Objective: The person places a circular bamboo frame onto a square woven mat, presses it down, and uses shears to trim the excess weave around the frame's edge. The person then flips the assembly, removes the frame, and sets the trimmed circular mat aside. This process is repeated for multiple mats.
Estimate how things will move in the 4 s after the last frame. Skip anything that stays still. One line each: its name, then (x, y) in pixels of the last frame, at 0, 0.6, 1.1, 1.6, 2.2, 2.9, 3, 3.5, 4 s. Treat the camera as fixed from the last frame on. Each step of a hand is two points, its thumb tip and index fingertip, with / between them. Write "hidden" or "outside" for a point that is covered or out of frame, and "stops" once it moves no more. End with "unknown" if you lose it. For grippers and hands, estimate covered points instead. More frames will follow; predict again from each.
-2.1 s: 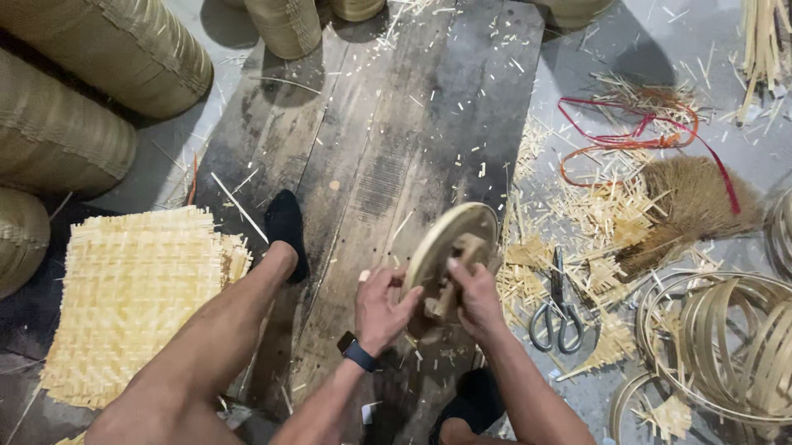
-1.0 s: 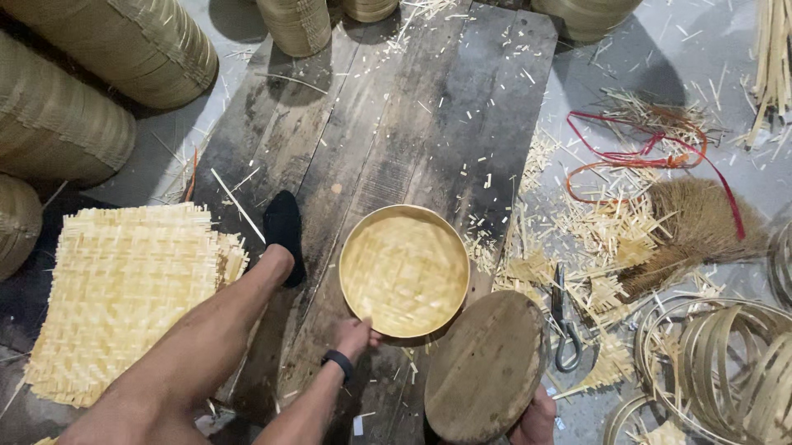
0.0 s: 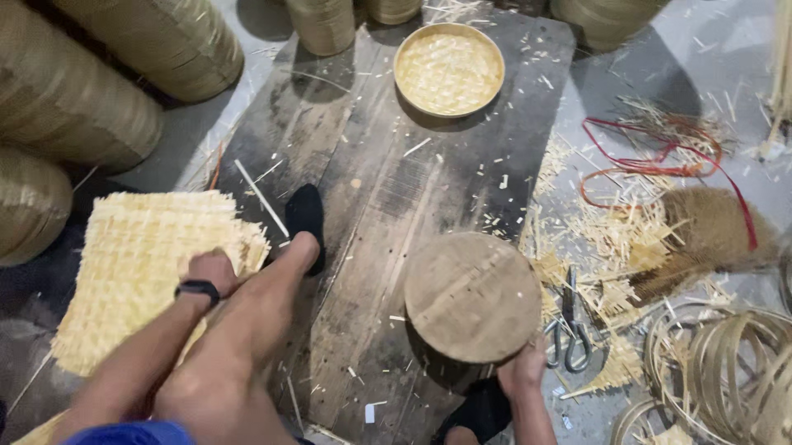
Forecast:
round wooden mold: (473, 297) (461, 282) (461, 282) (461, 282) (461, 282) (461, 282) (461, 282) (461, 282) hidden
woven bamboo mat: (148, 274) (140, 257) (162, 248) (40, 181) (462, 290) (469, 283) (469, 283) (511, 304) (469, 280)
left hand: (259, 273)/(236, 257) (172, 253)/(175, 261) (206, 273)/(195, 274) (46, 185)/(44, 196) (434, 362)/(437, 357) (406, 267)/(397, 262) (408, 266)/(400, 262) (484, 342)/(485, 339) (408, 266)/(394, 257)
right hand: (540, 328)/(515, 308) (466, 350)/(453, 359) (466, 358)/(454, 365) (473, 357)/(462, 362) (542, 336)/(532, 334) (503, 323)/(527, 307) (475, 316)/(492, 289) (464, 322)/(474, 293) (461, 311)/(473, 281)

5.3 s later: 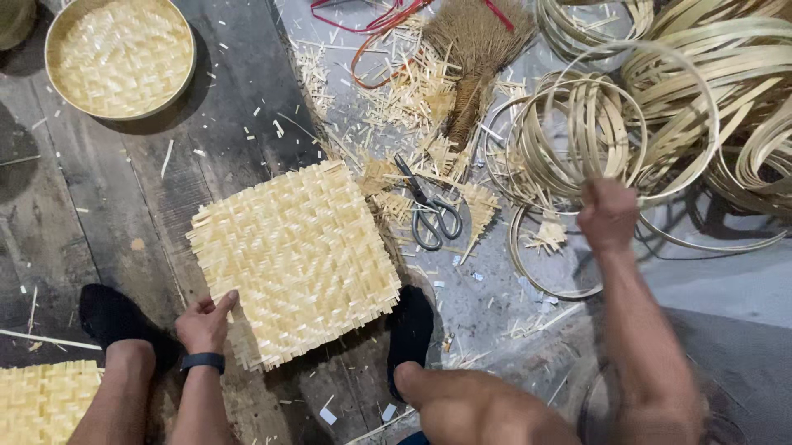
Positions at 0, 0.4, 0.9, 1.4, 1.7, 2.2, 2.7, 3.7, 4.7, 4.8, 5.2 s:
circular bamboo hoop: (631, 124) (531, 193) (331, 234) (282, 251) (308, 249) (300, 273) (318, 298) (316, 254) (319, 249) stops
left hand: (232, 294)/(210, 300) (249, 254)/(224, 235) (189, 249)/(217, 276) (247, 291)/(269, 295) (182, 274)/(181, 267) (162, 267)/(181, 290) (178, 277)/(194, 303) (251, 286)/(243, 282) (257, 281)/(248, 279) stops
right hand: (588, 186)/(587, 191) (641, 117)/(613, 139) (434, 144)/(435, 189) (356, 200)/(346, 198) (397, 183)/(376, 214) (391, 193)/(409, 231) (361, 235)/(350, 216) (381, 229)/(382, 218) (381, 221)/(385, 215) stops

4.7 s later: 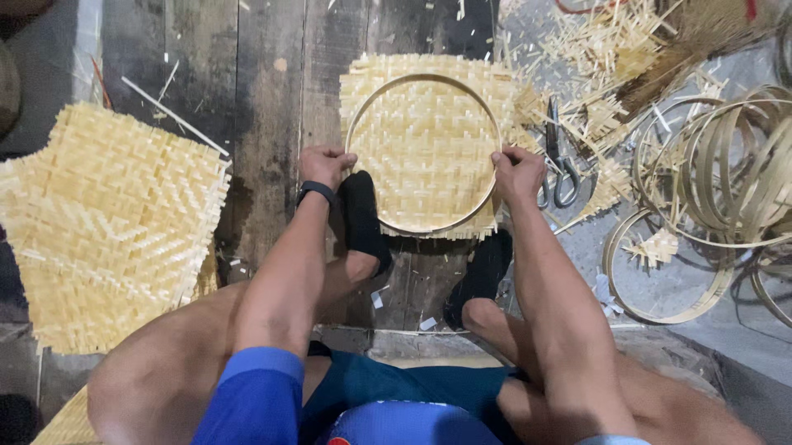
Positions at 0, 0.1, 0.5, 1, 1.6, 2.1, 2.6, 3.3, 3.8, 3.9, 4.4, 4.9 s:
woven bamboo mat: (427, 146) (427, 146) (427, 146) (430, 136) (430, 131) (419, 144) (415, 151) (423, 163) (419, 172) (418, 172) (408, 155) (409, 131)
circular bamboo hoop: (423, 155) (423, 155) (422, 156) (428, 155) (427, 144) (420, 150) (414, 155) (422, 165) (423, 173) (423, 172) (411, 156) (409, 132)
left hand: (352, 159)/(344, 153) (352, 159)/(345, 154) (352, 158)/(343, 156) (407, 85)/(399, 69) (429, 59)/(425, 61) (420, 69)/(404, 84) (416, 68)/(399, 82) (417, 74)/(401, 61) (359, 123)/(355, 139) (358, 121)/(354, 140) (337, 123)/(327, 136) (324, 126)/(315, 128)
right hand: (497, 155)/(503, 150) (496, 155)/(501, 151) (497, 158)/(500, 155) (382, 227)/(393, 176) (445, 71)/(452, 51) (472, 71)/(474, 79) (478, 87)/(480, 107) (431, 43)/(426, 62) (378, 83)/(421, 103) (377, 81)/(421, 106) (439, 64)/(445, 64) (522, 161)/(528, 161)

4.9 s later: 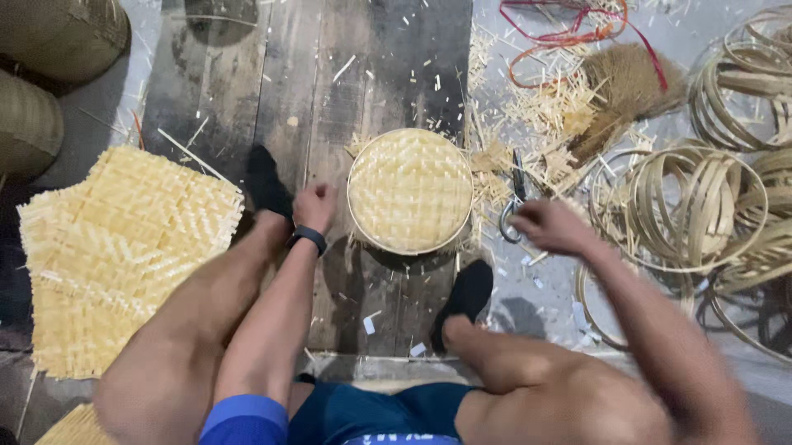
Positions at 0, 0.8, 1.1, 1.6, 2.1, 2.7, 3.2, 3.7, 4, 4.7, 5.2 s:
round wooden mold: hidden (435, 206) (425, 239) (418, 237) (429, 240) (417, 238) (419, 239) (419, 235) stops
woven bamboo mat: (410, 190) (430, 243) (422, 284) (417, 273) (426, 254) (416, 241) (419, 242) (418, 239) (418, 241) (421, 238) (419, 234)
circular bamboo hoop: (410, 192) (430, 236) (425, 245) (418, 241) (428, 244) (417, 239) (419, 241) (419, 237) stops
metal shears: (519, 200) (519, 200) (519, 200) (519, 200) (519, 200) (525, 252) (493, 244) (502, 241) (491, 223) (508, 231) (502, 225)
left hand: (334, 187)/(326, 188) (336, 200)/(355, 201) (365, 233)/(367, 234) (403, 246)/(373, 232) (409, 236)/(384, 213) (458, 245)/(436, 203) (459, 257)/(446, 218) (453, 261)/(448, 221) (450, 266)/(449, 225) (430, 279)/(455, 245) (442, 275)/(437, 236)
right hand: (509, 219)/(516, 219) (537, 207)/(512, 207) (498, 227)/(491, 231) (427, 224)/(427, 185) (485, 226)/(493, 211) (513, 276)/(525, 275) (500, 263)/(513, 258) (498, 254)/(516, 250) (493, 241)/(506, 230) (502, 246)/(527, 240) (511, 240)/(521, 234)

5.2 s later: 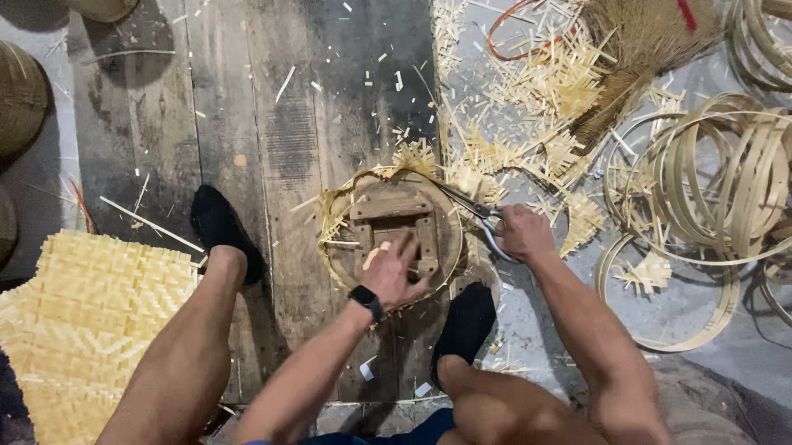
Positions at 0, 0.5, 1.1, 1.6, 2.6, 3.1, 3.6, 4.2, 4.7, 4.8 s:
metal shears: (481, 214) (483, 214) (478, 211) (475, 214) (474, 215) (478, 216) (483, 218) (476, 225) (476, 217) (462, 213)
left hand: (423, 278)/(413, 236) (433, 281)/(416, 235) (413, 287)/(418, 246) (420, 263)/(391, 229) (420, 278)/(404, 228) (412, 292)/(411, 239) (394, 285)/(412, 246) (424, 271)/(389, 233) (428, 280)/(406, 238) (429, 282)/(408, 239)
right hand: (495, 227)/(506, 218) (495, 224)/(505, 217) (487, 221)/(499, 206) (479, 222)/(496, 207) (481, 229)/(496, 217) (483, 227)/(498, 218) (482, 229)/(499, 214) (482, 224)/(489, 212) (477, 230)/(493, 221) (467, 223)/(482, 211)

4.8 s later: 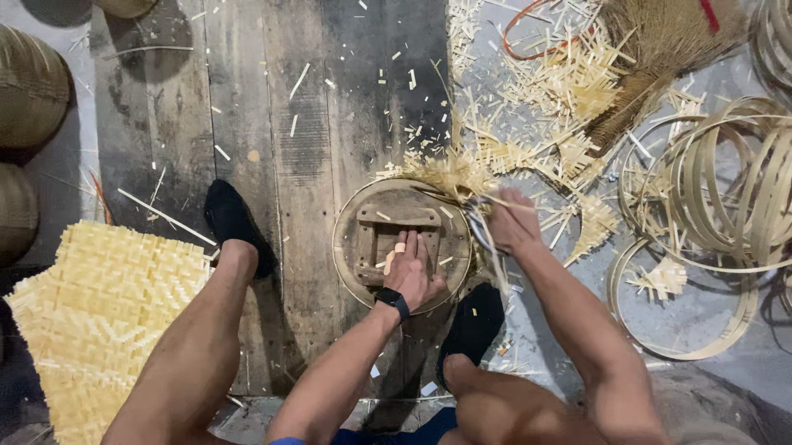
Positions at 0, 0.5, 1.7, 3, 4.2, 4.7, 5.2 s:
round wooden mold: (402, 244) (403, 243) (398, 248) (400, 257) (401, 260) (397, 250) (402, 248)
woven bamboo mat: (402, 244) (403, 243) (398, 248) (400, 257) (401, 260) (397, 250) (402, 248)
metal shears: (474, 210) (481, 209) (459, 201) (545, 202) (558, 204) stops
left hand: (438, 279)/(417, 235) (427, 288)/(421, 243) (397, 289)/(414, 267) (413, 206)/(400, 178) (416, 194)/(405, 188) (352, 209)/(345, 210) (340, 246)/(337, 253)
right hand: (479, 220)/(495, 208) (488, 216)/(499, 206) (471, 213)/(486, 199) (538, 225)/(553, 221) (459, 236)/(463, 239) (460, 260)/(463, 261) (464, 259)/(466, 261)

